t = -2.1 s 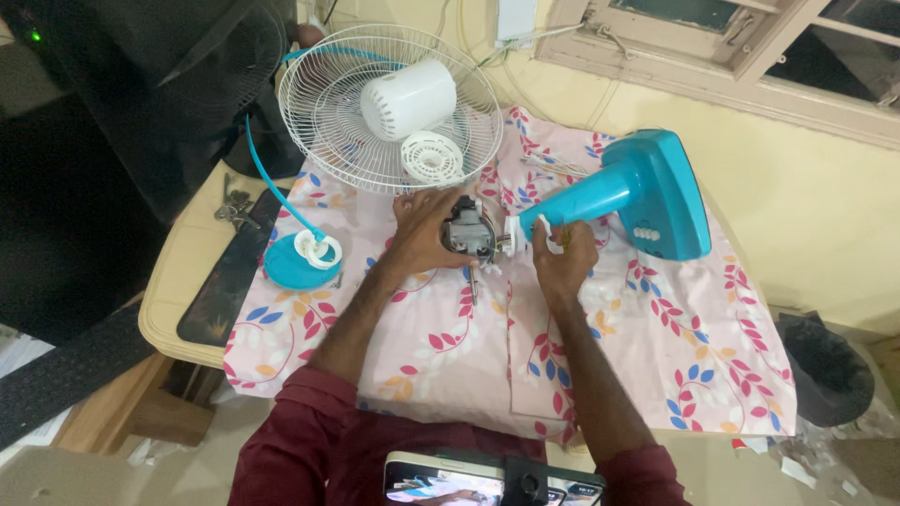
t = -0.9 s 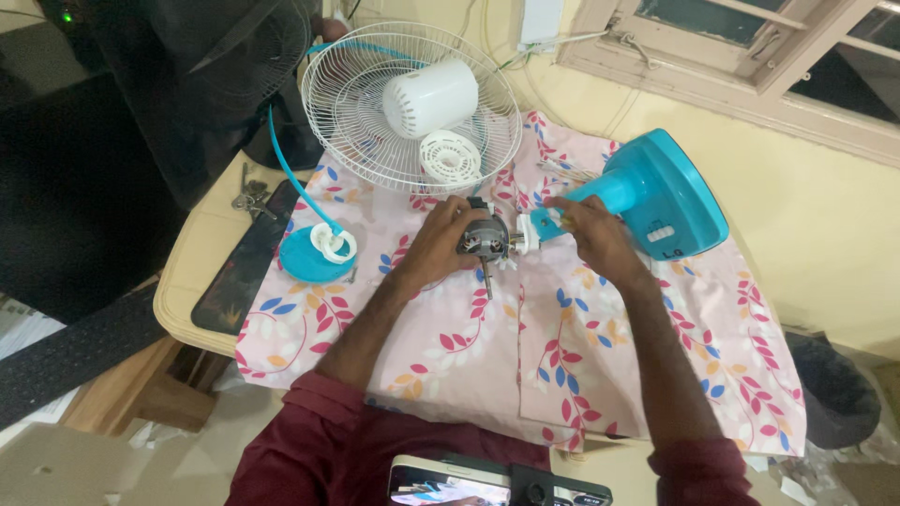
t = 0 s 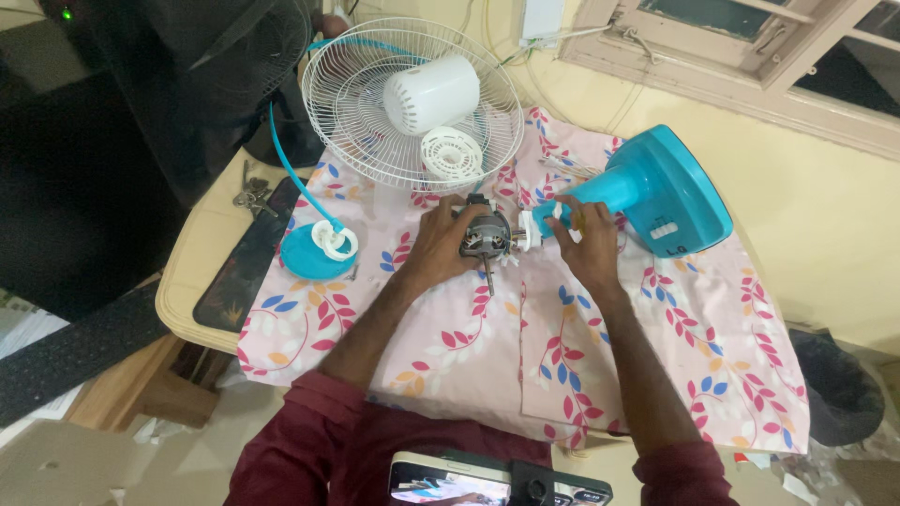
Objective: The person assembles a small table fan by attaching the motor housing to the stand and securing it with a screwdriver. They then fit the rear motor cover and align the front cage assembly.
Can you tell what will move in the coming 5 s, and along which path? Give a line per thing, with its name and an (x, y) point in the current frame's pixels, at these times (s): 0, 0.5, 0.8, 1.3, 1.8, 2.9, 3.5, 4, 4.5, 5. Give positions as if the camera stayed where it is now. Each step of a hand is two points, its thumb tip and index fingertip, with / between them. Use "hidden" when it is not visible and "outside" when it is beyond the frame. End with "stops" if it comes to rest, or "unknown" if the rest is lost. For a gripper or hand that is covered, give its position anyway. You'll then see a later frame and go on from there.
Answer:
teal fan stand with motor: (605, 191) (605, 213) (605, 218) (610, 229) (611, 221) (623, 223) (614, 212) (607, 222) (617, 229) (618, 228)
yellow-handled screwdriver: (577, 221) (594, 253) (611, 245) (647, 258) (596, 240) hidden (608, 241) (644, 250) (651, 273) (642, 258)
left hand: (480, 264)/(484, 212) (484, 270)/(478, 191) (486, 273)/(491, 204) (494, 276)/(493, 214) (494, 273)/(493, 211) (495, 276)/(494, 213) (489, 274)/(492, 211) (493, 275)/(489, 213) (503, 276)/(494, 212) (498, 273)/(485, 207)
right hand: (549, 222)/(559, 201) (561, 251)/(583, 253) (618, 221)/(621, 210) (619, 221)/(632, 231) (556, 241)/(589, 237) (584, 239)/(565, 234) (592, 238)/(587, 227) (612, 219)/(628, 213) (632, 224)/(633, 234) (616, 223)/(629, 240)

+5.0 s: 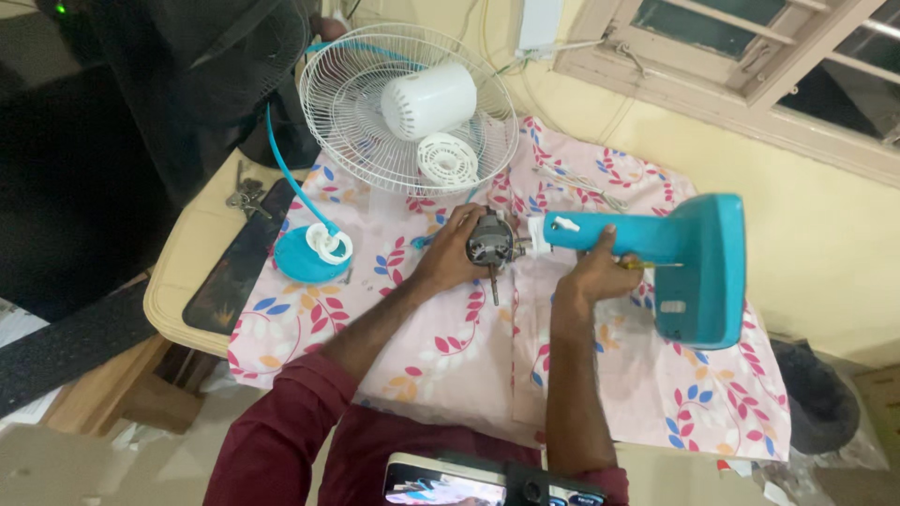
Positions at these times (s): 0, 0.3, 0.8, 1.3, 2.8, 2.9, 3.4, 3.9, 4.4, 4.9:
yellow-handled screwdriver: (636, 263) (608, 265) (636, 253) (627, 248) (582, 226) (600, 215) (589, 221) (588, 224) (588, 228) (581, 227)
right hand: (611, 229)/(623, 246) (577, 254)/(602, 249) (606, 233)/(629, 235) (597, 242)/(629, 248) (556, 215)/(581, 223) (561, 218)/(584, 217) (571, 228)/(586, 218) (556, 224)/(582, 225) (556, 219)/(584, 225) (557, 226)/(579, 219)

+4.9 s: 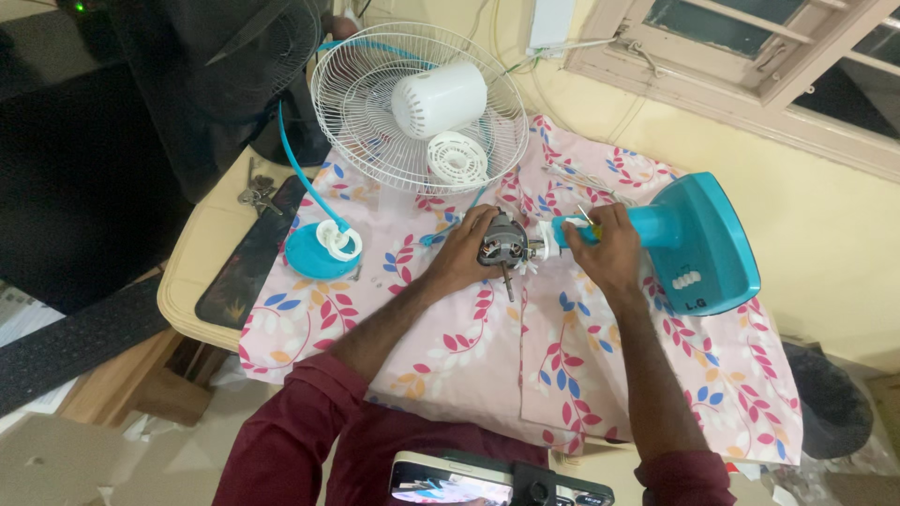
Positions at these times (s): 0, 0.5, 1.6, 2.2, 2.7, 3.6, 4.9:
yellow-handled screwdriver: (592, 228) (582, 232) (603, 269) (576, 275) (589, 263) (594, 257) (605, 272)
right hand: (567, 227)/(590, 219) (564, 228)/(588, 221) (581, 251)/(592, 272) (560, 275)/(573, 276) (572, 257)/(575, 253) (583, 260)/(580, 263) (587, 266)/(590, 263)

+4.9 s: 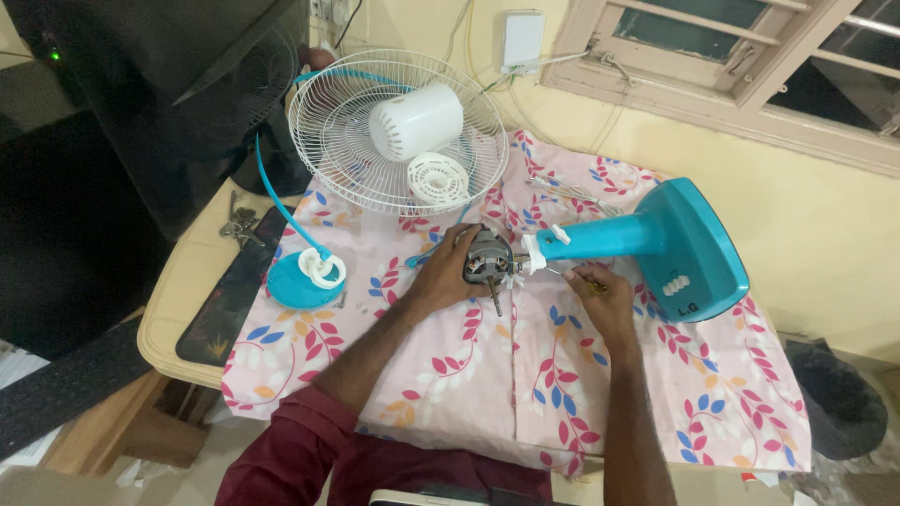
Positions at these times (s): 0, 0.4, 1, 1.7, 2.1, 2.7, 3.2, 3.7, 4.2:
yellow-handled screwdriver: (589, 282) (588, 283) (592, 282) (592, 282) (593, 279) (587, 279) (588, 278) (570, 290) (566, 296)
right hand: (571, 278)/(574, 274) (568, 277)/(572, 274) (573, 274)/(578, 270) (572, 273)/(578, 268) (570, 276)/(577, 267) (571, 260)/(582, 259) (567, 266)/(586, 268) (563, 288)/(573, 284) (554, 294)/(564, 290)

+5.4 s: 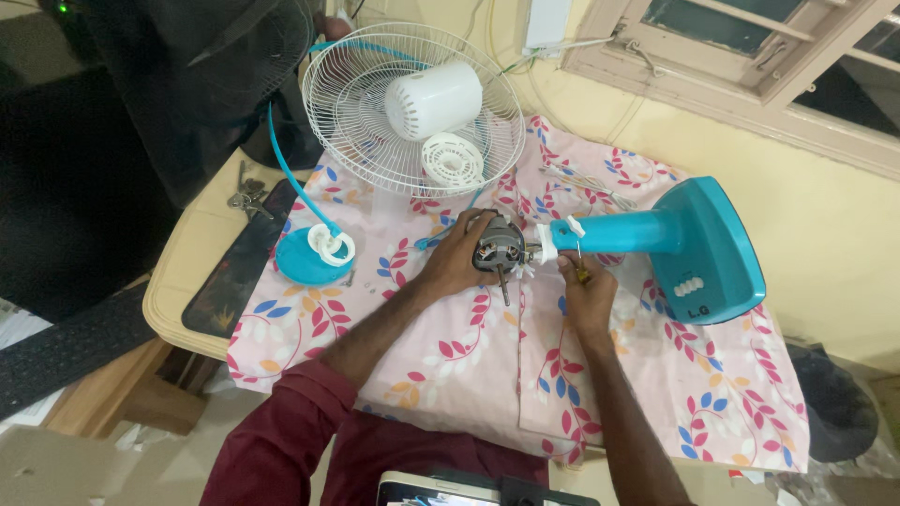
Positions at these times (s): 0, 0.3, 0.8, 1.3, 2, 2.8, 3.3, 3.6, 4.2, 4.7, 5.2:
teal fan stand with motor: (619, 233) (620, 233) (618, 235) (621, 237) (622, 241) (622, 253) (625, 245) (625, 244) stops
yellow-handled screwdriver: (581, 268) (582, 268) (583, 270) (589, 276) (599, 289) (605, 289) (603, 284) (603, 283) (594, 281) (586, 295) (575, 292)
right hand: (561, 261)/(563, 254) (560, 260)/(558, 260) (556, 267)/(558, 255) (566, 275)/(571, 270) (577, 278)/(577, 273) (579, 278)/(585, 268) (577, 273)/(584, 262) (578, 273)/(584, 263) (580, 269)/(584, 266) (569, 284)/(577, 281) (556, 282)/(564, 290)

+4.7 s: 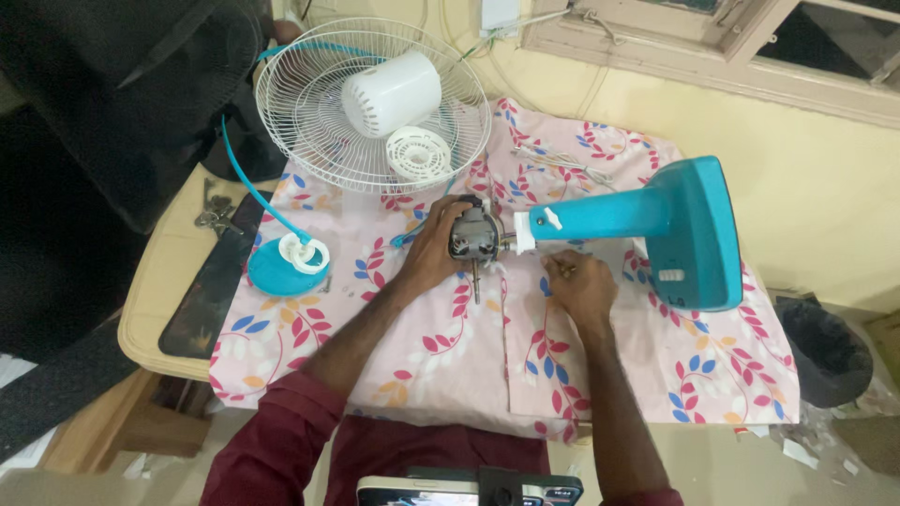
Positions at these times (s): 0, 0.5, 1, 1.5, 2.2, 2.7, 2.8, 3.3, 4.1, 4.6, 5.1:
teal fan stand with motor: (598, 215) (600, 209) (597, 209) (597, 209) (597, 209) (597, 209) (597, 209) (597, 209) (597, 209) (599, 206) (615, 202)
yellow-handled screwdriver: (564, 270) (551, 269) (512, 275) (512, 280) (512, 278) (510, 280) (509, 281) (531, 274) (586, 299) (586, 299) hidden
white motor cover: (391, 94) (391, 94) (391, 94) (391, 94) (391, 94) (391, 94) (391, 94) (402, 63) (433, 219) (409, 204) (417, 212)
left hand: (476, 270)/(470, 205) (484, 264)/(466, 196) (440, 248)/(435, 210) (400, 225)/(398, 213) (411, 193)/(401, 164) (402, 142)/(372, 97) (400, 120)/(362, 58) (402, 114)/(359, 50) (419, 253)/(412, 191) (402, 233)/(375, 181) (405, 241)/(391, 189)
right hand: (546, 261)/(555, 257) (531, 261)/(541, 267) (506, 282)/(511, 269) (504, 286)/(508, 275) (506, 286)/(510, 276) (504, 288)/(510, 281) (499, 290)/(511, 283) (526, 276)/(530, 271) (535, 251)/(546, 239) (504, 237)/(498, 197) (518, 237)/(523, 217)

